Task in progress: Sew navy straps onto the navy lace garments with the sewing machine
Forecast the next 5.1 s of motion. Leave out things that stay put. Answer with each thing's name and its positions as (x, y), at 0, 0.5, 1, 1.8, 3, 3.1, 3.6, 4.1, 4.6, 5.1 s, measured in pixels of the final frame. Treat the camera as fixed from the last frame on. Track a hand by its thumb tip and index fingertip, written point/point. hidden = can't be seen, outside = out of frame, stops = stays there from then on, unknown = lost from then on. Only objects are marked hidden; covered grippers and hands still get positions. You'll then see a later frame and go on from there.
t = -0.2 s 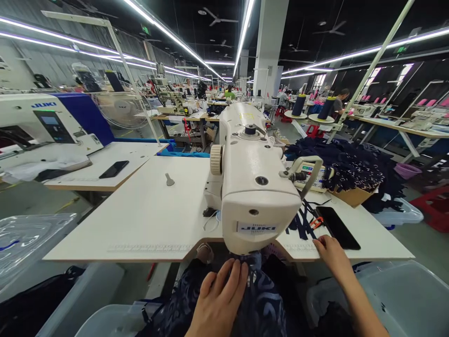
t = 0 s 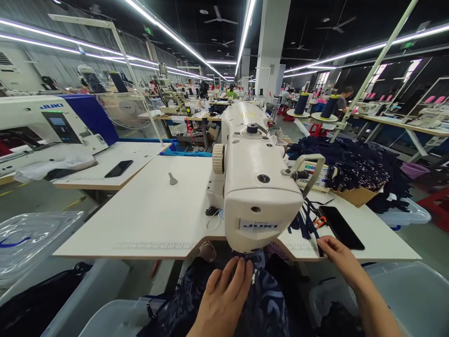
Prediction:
navy lace garment: (265, 301) (261, 309) (264, 307) (261, 312) (269, 299) stops
navy strap: (316, 239) (287, 258) (277, 244) (273, 249) hidden hidden hidden hidden hidden hidden
left hand: (241, 284)/(252, 266) (244, 308)/(247, 290) (253, 289)/(257, 282) (245, 298)/(258, 284) (257, 299)/(260, 273) (258, 296)/(260, 272) (263, 285)/(257, 263) (265, 282)/(258, 263) (264, 283)/(255, 263) (264, 287)/(254, 265)
right hand: (318, 240)/(322, 247) (282, 255)/(271, 255) (266, 246)/(275, 263) (258, 255)/(257, 253) (258, 250)/(260, 262) (258, 251)/(258, 262) (255, 246)/(250, 247) (257, 248)/(250, 250) (260, 249)/(250, 252) (260, 248)/(248, 249)

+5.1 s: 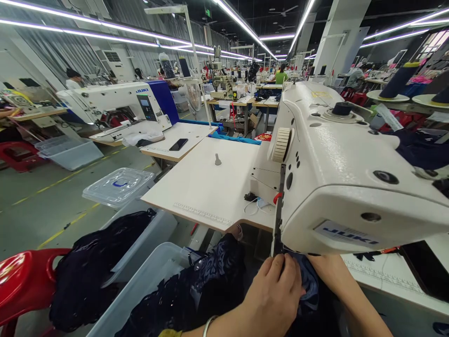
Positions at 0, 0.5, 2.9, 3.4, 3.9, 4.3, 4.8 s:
navy lace garment: (311, 300) (314, 303) (235, 286) (296, 330) (297, 331) (289, 316) (314, 335)
navy strap: hidden hidden (210, 233) (297, 285) (298, 290) (300, 306) (296, 292)
left hand: (306, 288)/(297, 262) (308, 285)/(301, 262) (215, 237)/(214, 237) (294, 291)/(297, 291) (287, 296)/(304, 297) (293, 310)/(297, 320) (295, 300)/(283, 298)
right hand: (303, 247)/(287, 243) (301, 239)/(290, 232) unknown

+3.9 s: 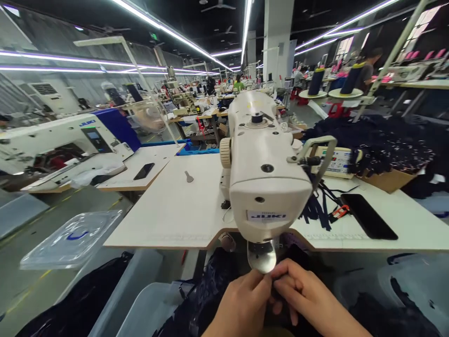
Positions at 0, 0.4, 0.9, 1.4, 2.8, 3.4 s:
navy lace garment: (275, 316) (268, 306) (286, 313) (280, 319) (276, 306) (285, 293)
navy strap: (272, 278) (276, 293) (269, 281) (282, 280) (271, 250) hidden
left hand: (263, 288)/(278, 283) (272, 299)/(275, 307) (269, 289)/(259, 291) (274, 285)/(269, 290) (264, 286)/(273, 273) (268, 271)/(270, 256)
right hand: (274, 278)/(271, 282) (274, 269)/(278, 281) (283, 273)/(285, 273) (278, 282)/(279, 279) (269, 252)/(274, 251) (273, 234)/(272, 240)

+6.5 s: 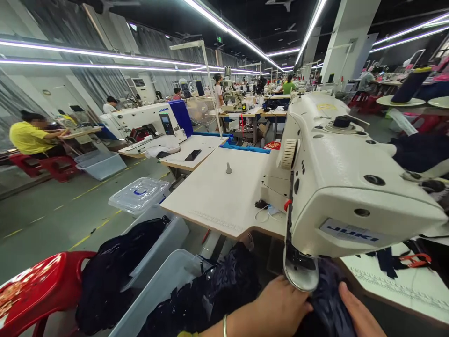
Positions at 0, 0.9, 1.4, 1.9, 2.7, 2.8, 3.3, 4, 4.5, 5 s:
navy lace garment: (326, 304) (329, 331) (315, 320) (305, 318) (322, 316) (322, 315) (321, 312) (320, 312) (323, 312) (320, 308)
left hand: (312, 317)/(314, 300) (311, 317)/(310, 306) outside/(313, 302) (298, 279)/(309, 271) (298, 277)/(306, 262) (298, 276)/(306, 261) (302, 279)/(307, 261) (297, 276)/(304, 258) (309, 295)/(306, 263) (301, 287)/(308, 267)
right hand: (338, 283)/(321, 276) (331, 281)/(316, 283) (313, 311)/(304, 312) (307, 267)/(309, 272) (315, 252)/(317, 264) (315, 251)/(317, 266) (315, 254)/(314, 264) (315, 252)/(318, 268) (318, 254)/(314, 254) (317, 255)/(316, 257)

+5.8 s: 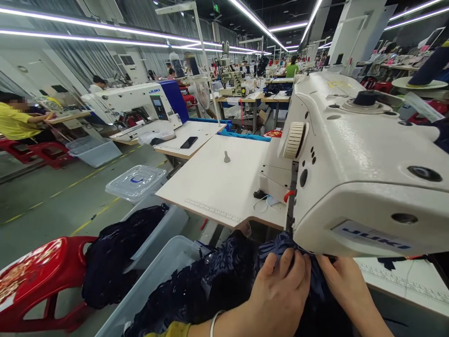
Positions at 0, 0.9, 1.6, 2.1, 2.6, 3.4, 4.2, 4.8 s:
navy lace garment: (319, 301) (314, 285) (330, 320) (308, 305) (312, 300) (305, 311) (310, 313) (316, 311)
navy strap: hidden hidden hidden (397, 242) (338, 264) (329, 254) (331, 253) hidden
left hand: (303, 281)/(307, 257) (318, 294)/(311, 256) (316, 288)/(316, 289) (308, 266)/(307, 261) (309, 290)/(312, 278) (307, 288)/(313, 278) (310, 290)/(316, 280) (308, 285)/(309, 267)
right hand: (314, 248)/(321, 268) (317, 261)/(303, 266) (370, 261)/(353, 252) (409, 221)/(401, 229) (347, 254)/(326, 261) (316, 250)/(313, 247) (316, 251)/(313, 245) (316, 237)/(309, 231)

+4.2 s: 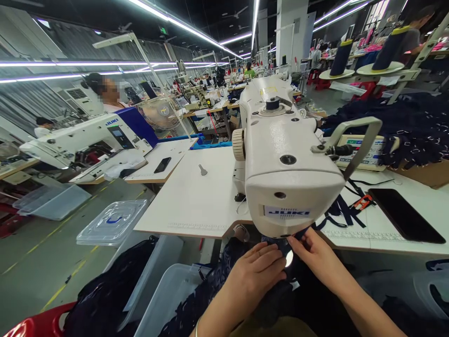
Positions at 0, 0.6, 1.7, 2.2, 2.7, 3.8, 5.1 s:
navy lace garment: (291, 295) (298, 291) (301, 287) (298, 280) (303, 284) (302, 277) (296, 306)
left hand: (286, 274)/(290, 263) (287, 270)/(285, 254) (295, 265)/(285, 242) (293, 269)/(282, 244) (292, 271)/(285, 247) (295, 265)/(284, 243) (305, 320)/(284, 328)
right hand: (289, 236)/(288, 232) (288, 224)/(284, 220) (283, 219)/(282, 221) unknown

